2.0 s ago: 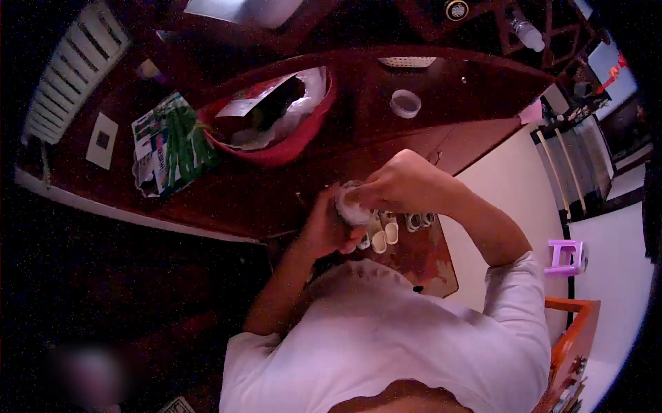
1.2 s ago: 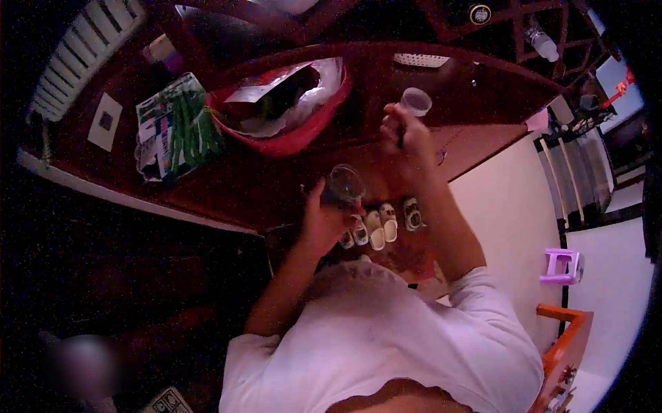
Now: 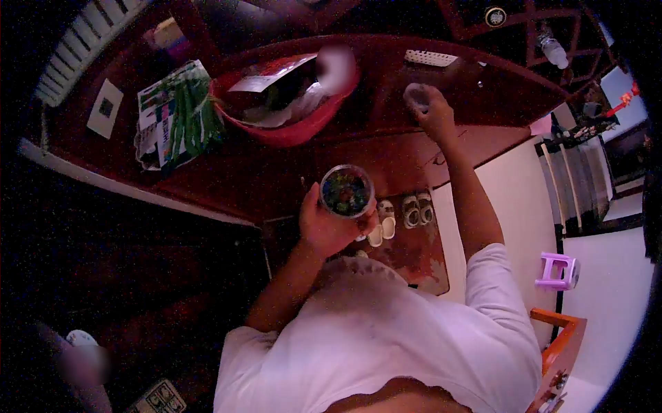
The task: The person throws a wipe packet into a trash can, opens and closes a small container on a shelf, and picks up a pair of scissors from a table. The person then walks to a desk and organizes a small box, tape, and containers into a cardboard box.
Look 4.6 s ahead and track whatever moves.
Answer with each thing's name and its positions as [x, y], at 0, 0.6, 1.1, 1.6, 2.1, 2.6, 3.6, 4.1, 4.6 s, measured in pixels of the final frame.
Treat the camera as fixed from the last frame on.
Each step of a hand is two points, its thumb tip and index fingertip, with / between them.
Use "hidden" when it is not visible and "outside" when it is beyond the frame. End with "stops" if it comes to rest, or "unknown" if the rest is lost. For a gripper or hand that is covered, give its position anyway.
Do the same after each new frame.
small clear jar of beads: [346, 192] [362, 182] [348, 184] [344, 188] [319, 193] [258, 117] hidden hidden hidden
translucent white jar lid: [416, 98] [381, 172] [371, 179] [366, 180] [331, 182] [269, 113] hidden hidden hidden
left hand: [311, 182]/[359, 173] [344, 180]/[362, 165] [355, 201]/[337, 164] [349, 209]/[330, 168] [336, 219]/[303, 175] [280, 210]/[250, 180] [363, 240]/[362, 215] [476, 274]/[483, 263] [515, 237]/[519, 249]
right hand: [410, 104]/[424, 83] [386, 207]/[378, 142] [377, 212]/[374, 148] [373, 193]/[369, 153] [331, 192]/[329, 156] [275, 124]/[271, 87] [387, 233]/[385, 220] [505, 304]/[506, 285] [522, 267]/[515, 259]

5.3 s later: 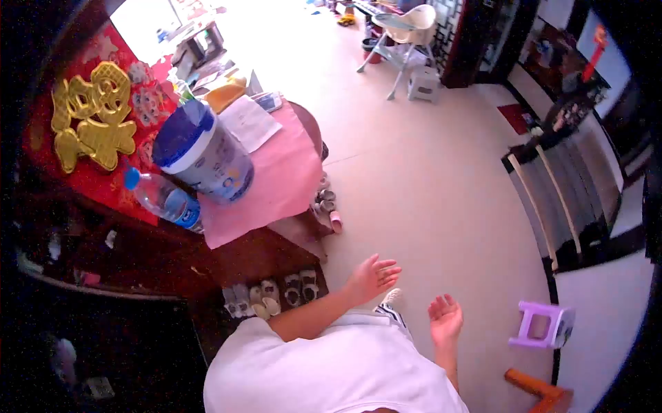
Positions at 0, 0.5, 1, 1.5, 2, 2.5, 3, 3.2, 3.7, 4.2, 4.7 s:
left hand: [375, 256]/[394, 263] [378, 175]/[394, 175] [347, 99]/[357, 96] [330, 57]/[337, 55] [294, 56]/[300, 53] [260, 18]/[264, 18] outside outside outside outside outside
right hand: [459, 301]/[447, 295] [469, 162]/[457, 158] [416, 82]/[407, 85] [368, 40]/[363, 44] [321, 37]/[318, 41] [306, 30]/[303, 34] [299, 15]/[296, 18] [300, 13]/[297, 15] [304, 1]/[302, 3] outside outside

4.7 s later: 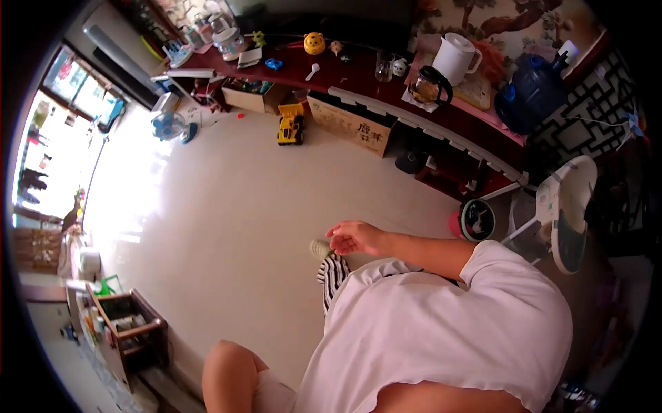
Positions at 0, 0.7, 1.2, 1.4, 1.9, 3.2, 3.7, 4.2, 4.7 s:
left hand: outside [126, 109]/[140, 104] [274, 33]/[290, 29] [277, 102]/[285, 98] [219, 115]/[225, 109] [151, 197]/[149, 194] [129, 264]/[129, 261] [118, 298]/[118, 296] [130, 339]/[129, 337]
right hand: [337, 232]/[331, 236] [320, 145]/[314, 149] [341, 81]/[334, 85] [325, 82]/[319, 87] [252, 97]/[253, 103] [131, 159]/[135, 169] [111, 221]/[117, 229] [103, 269]/[107, 275] [104, 314]/[108, 319]

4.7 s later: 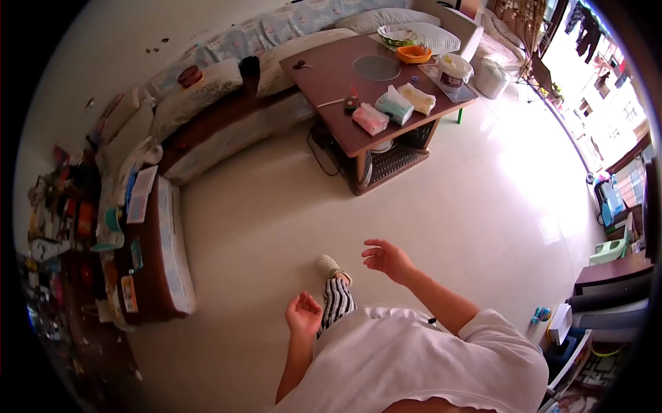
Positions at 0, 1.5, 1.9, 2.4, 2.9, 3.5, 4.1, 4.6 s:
black-handled scissors: [302, 65] [306, 68] [308, 73] [362, 167] [422, 217] [532, 243] [591, 241] [607, 229]
left hand: [297, 297]/[303, 295] [298, 65]/[303, 64] [302, 75]/[302, 75] [347, 160]/[353, 161] [417, 199]/[418, 203] [539, 203]/[538, 208] [577, 211]/[575, 214] [601, 193]/[600, 195]
right hand: [381, 242]/[368, 243] [328, 121]/[328, 124] [315, 116]/[315, 119] [344, 163]/[351, 163] [414, 202]/[416, 204] [539, 235]/[536, 235] [600, 233]/[595, 234] [614, 222]/[611, 221]

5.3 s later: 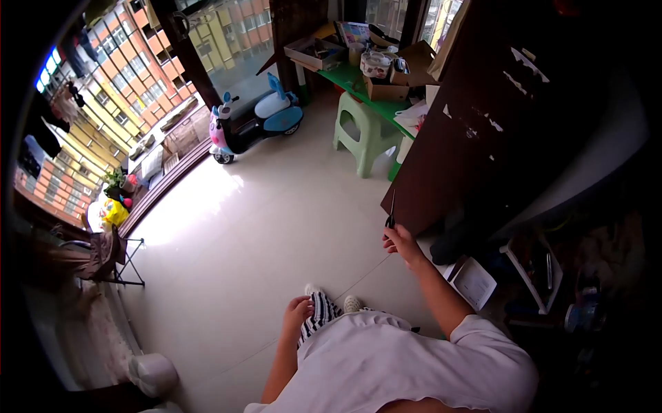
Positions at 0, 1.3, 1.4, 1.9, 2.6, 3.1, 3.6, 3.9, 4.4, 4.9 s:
black-handled scissors: [391, 215] [389, 66] [389, 66] [389, 66] [359, 69] [358, 63] [358, 57] stops
white flower-shaped pen holder: [376, 65] [376, 65] [376, 65] [375, 62] [350, 69] [348, 64] stops
small open box of stationery: hidden [399, 69] [399, 69] [399, 69] [399, 69] [399, 69] [399, 69] [399, 69] [400, 67] [403, 97]
left hand: [306, 300]/[309, 298] [342, 71]/[344, 75] [352, 64]/[351, 67] [364, 58]/[367, 63] [338, 70]/[340, 73] stops
right hand: [386, 228]/[386, 235] [395, 52]/[396, 53] [398, 58]/[398, 59] [375, 72]/[374, 74] [358, 69]/[357, 72] [352, 76]/[352, 79] [360, 80]/[362, 83] [396, 66]/[408, 63] [396, 70]/[407, 64] [397, 96]/[411, 97]

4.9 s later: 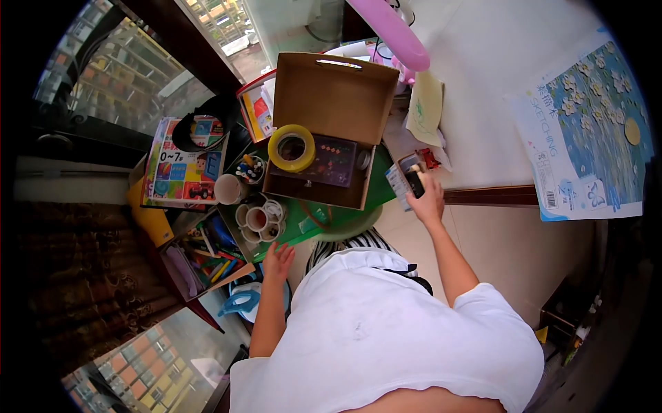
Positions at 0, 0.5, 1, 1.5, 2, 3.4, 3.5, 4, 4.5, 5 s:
black-handled scissors: [253, 201] [253, 201] [253, 201] [253, 201] [253, 201] [253, 201] [253, 201] [253, 201] [253, 201] [310, 136]
white flower-shaped pen holder: [261, 220] [261, 220] [261, 220] [261, 220] [261, 220] [261, 220] [261, 220] [259, 219] [255, 225] [309, 163]
small open box of stationery: [408, 181] [389, 169] [389, 172] [389, 172] [389, 172] [389, 172] [389, 172] hidden hidden hidden
yellow tape roll: [292, 148] [292, 148] [290, 152] [309, 241] [305, 220] stops
purple cartoon case: [322, 161] [322, 161] [322, 161] [322, 161] [322, 161] [316, 162] [316, 161] [342, 161] [382, 174] [411, 174]
left hand: [272, 243]/[276, 242] [293, 218]/[289, 211] [298, 174]/[295, 163] [314, 265]/[316, 255] [310, 239]/[307, 229] [291, 165]/[288, 171] [292, 167]/[290, 171] [259, 231]/[254, 221] [257, 241]/[254, 237] [305, 180]/[302, 175]
right hand: [409, 194]/[424, 176] [384, 181]/[399, 167] [342, 166]/[354, 162] [336, 157]/[345, 161] [354, 150]/[343, 159] [342, 158]/[346, 153] [342, 157]/[350, 151] [382, 162]/[370, 161] [428, 181]/[413, 177] [455, 191]/[441, 184]

